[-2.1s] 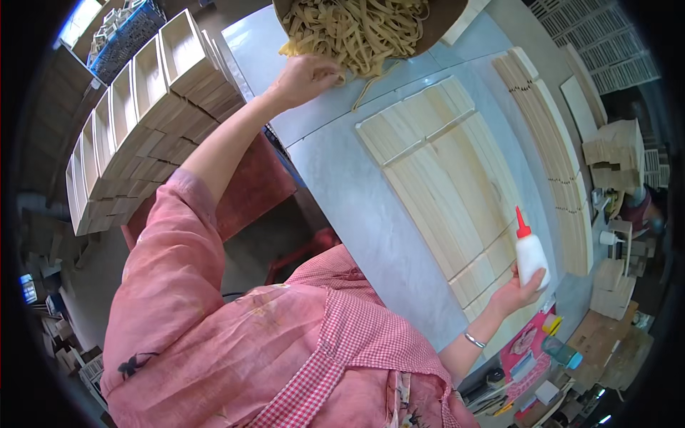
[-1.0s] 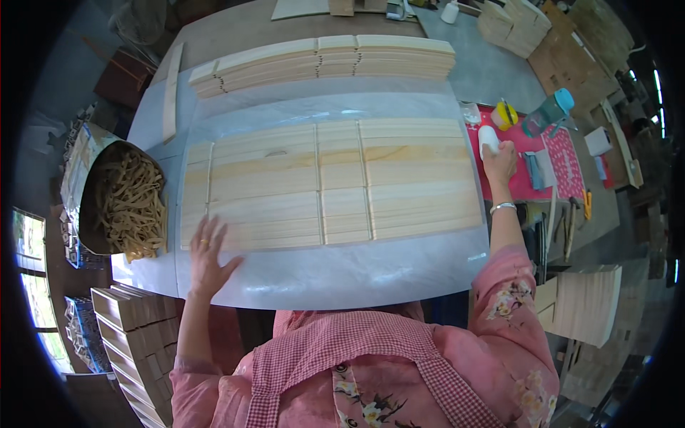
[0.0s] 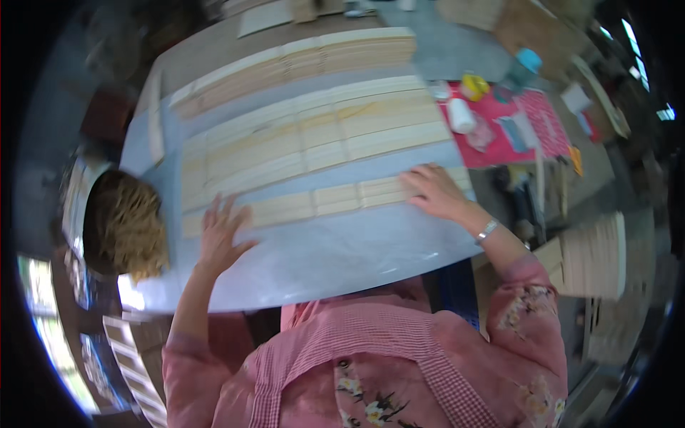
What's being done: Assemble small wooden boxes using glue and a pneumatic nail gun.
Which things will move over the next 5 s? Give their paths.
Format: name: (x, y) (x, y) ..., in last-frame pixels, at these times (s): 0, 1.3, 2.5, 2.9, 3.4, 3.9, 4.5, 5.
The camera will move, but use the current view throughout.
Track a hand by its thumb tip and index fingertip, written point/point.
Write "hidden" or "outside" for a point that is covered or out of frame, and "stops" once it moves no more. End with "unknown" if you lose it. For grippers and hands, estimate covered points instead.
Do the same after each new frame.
grooved wooden strip that folds into a box frame: (326, 201) (324, 180) (345, 202) (355, 198) (372, 215) (356, 221) (353, 206) (361, 192)
tan strip of tape: hidden hidden hidden hidden (155, 264) (165, 257) (235, 235) (252, 275)
left hand: (252, 242)/(241, 206) (244, 226)/(243, 205) (283, 267)/(267, 221) (281, 265)/(271, 221) (293, 269)/(297, 249) (297, 262)/(289, 228) (286, 268)/(261, 219) (285, 262)/(258, 220)
right hand: (414, 195)/(406, 174) (374, 221)/(368, 214) (349, 243)/(348, 234) (295, 271)/(267, 264) (209, 252)/(196, 252) (181, 240)/(179, 240) (268, 215)/(271, 211) (275, 270)/(278, 259)

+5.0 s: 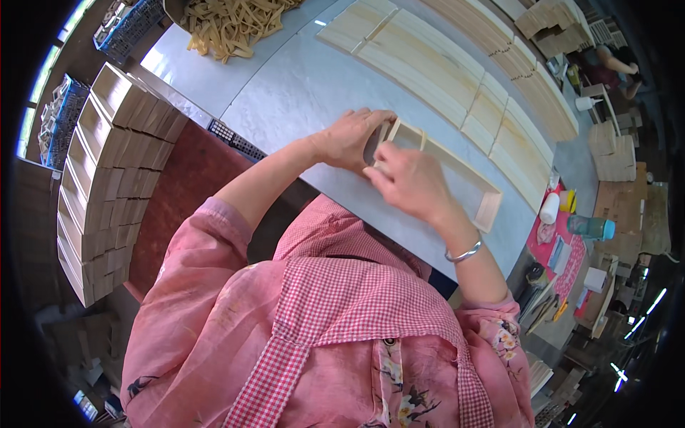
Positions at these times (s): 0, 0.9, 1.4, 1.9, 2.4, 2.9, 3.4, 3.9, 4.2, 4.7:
grooved wooden strip that folds into a box frame: (444, 177) (429, 176) (425, 171) (431, 166) stops
left hand: (372, 169)/(392, 116) (357, 172)/(378, 116) (347, 167)/(365, 111) (341, 153)/(369, 111) (347, 130)/(351, 127) (350, 139)/(355, 117) (366, 149)/(375, 125) (371, 147)/(375, 132) (357, 143)/(359, 136) (355, 132)/(359, 126)
right hand: (377, 172)/(390, 166) (489, 234)/(502, 211) (469, 217)/(480, 208) (387, 151)/(416, 128) (368, 145)/(400, 121) (369, 145)/(400, 121) (368, 143)/(398, 122) (365, 140)/(396, 118) (367, 140)/(398, 118) (379, 141)/(402, 120)

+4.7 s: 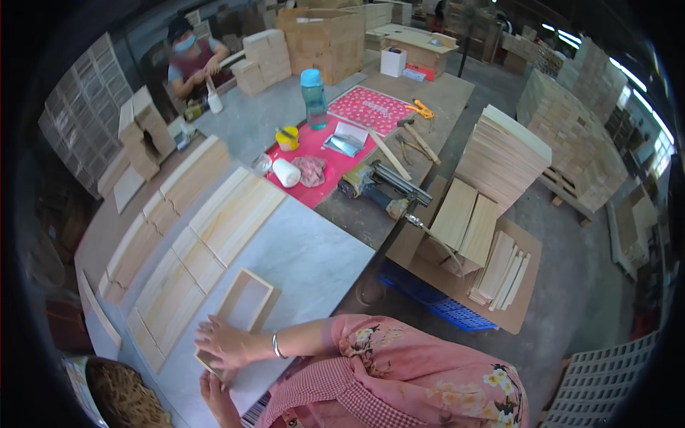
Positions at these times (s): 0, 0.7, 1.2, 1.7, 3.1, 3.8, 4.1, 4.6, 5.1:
white glue bottle with red nozzle: (285, 172) (285, 172) (285, 172) (285, 172) (285, 172) (285, 172) (285, 172) (285, 172) (292, 159)
grooved wooden strip that folds into a box frame: (239, 318) (251, 320) (243, 320) (249, 307) (155, 360) (195, 352) (252, 339) (254, 344) (249, 336)
pink rag: (310, 170) (310, 170) (310, 170) (310, 170) (255, 293) (273, 299) (318, 158) (313, 148) (313, 152)
left hand: (212, 375)/(212, 367) (229, 377)/(220, 368) (201, 373)/(205, 366) (215, 356)/(217, 350) (188, 394)/(177, 388) (217, 400)/(212, 397) (246, 378)/(244, 372) (252, 381)/(247, 374) (247, 366)/(228, 350)
right hand: (216, 362)/(202, 343) (288, 279)/(288, 277) (270, 265)/(272, 266) (275, 253)/(279, 259) (277, 303)/(262, 303) (275, 300)/(269, 294) (316, 159)/(321, 156) (294, 153)/(304, 145) (286, 175)/(297, 164)

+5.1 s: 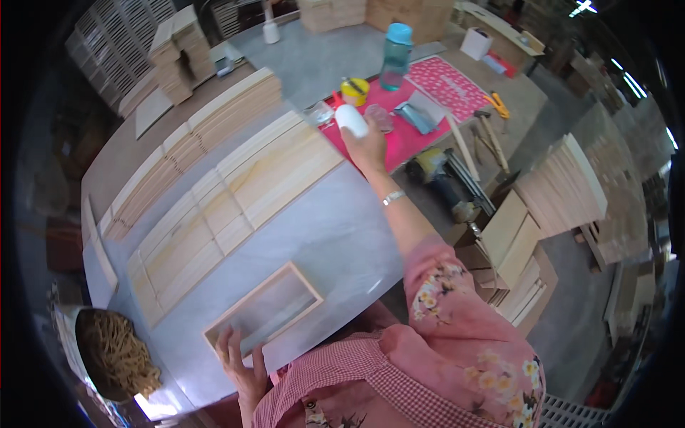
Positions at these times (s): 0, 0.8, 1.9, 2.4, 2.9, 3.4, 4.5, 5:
white glue bottle with red nozzle: (351, 121) (256, 262) (262, 277) (252, 290) (260, 278) (248, 328) (227, 304) (259, 284)
pink rag: (378, 119) (378, 125) (366, 122) (354, 130) stops
left hand: (257, 347)/(240, 329) (273, 275)/(247, 262) (281, 282)/(251, 267) (243, 296)/(239, 265) (309, 332)/(292, 317) (309, 330)/(300, 318) (310, 330)/(298, 315) (308, 331)/(295, 315)
right hand: (341, 138)/(355, 127) (366, 126)/(374, 122) (369, 115)/(377, 112) (268, 323)/(255, 271) (255, 292)/(252, 252) (245, 338)/(234, 310) (220, 314)/(216, 289) unknown

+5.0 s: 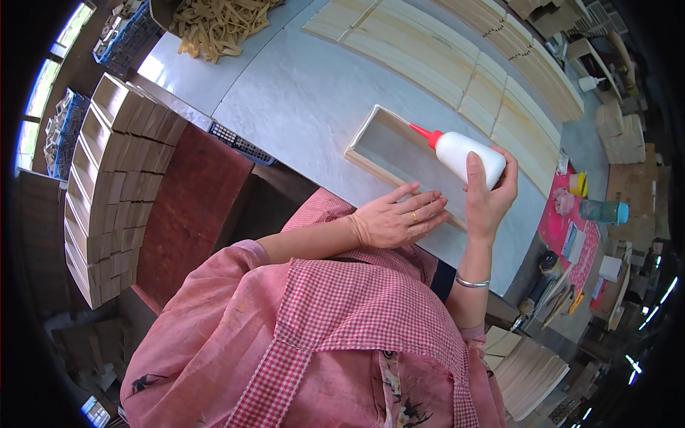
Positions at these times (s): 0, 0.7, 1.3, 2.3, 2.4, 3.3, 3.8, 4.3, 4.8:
white glue bottle with red nozzle: (476, 170) (515, 213) (527, 238) (443, 196) (428, 186) (468, 223) (500, 253) (515, 273) (541, 249)

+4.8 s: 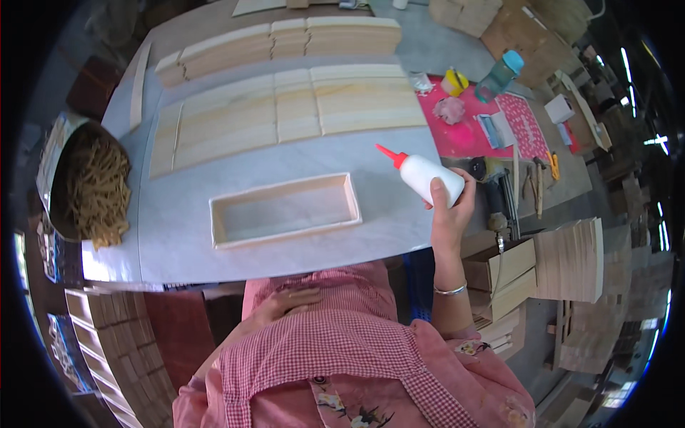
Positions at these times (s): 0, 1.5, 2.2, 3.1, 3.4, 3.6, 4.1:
white glue bottle with red nozzle: (430, 180) (435, 109) stops
flat rectangular wooden panel: hidden (514, 259) (363, 211) (269, 210) stops
left hand: (308, 313)/(318, 300) (218, 301)/(225, 291) (261, 240)/(273, 222) (223, 253)/(220, 243) stops
right hand: (434, 182)/(448, 170) (491, 252)/(501, 267) (406, 274)/(419, 223) (346, 216)/(309, 178) (343, 221)/(314, 183) stops

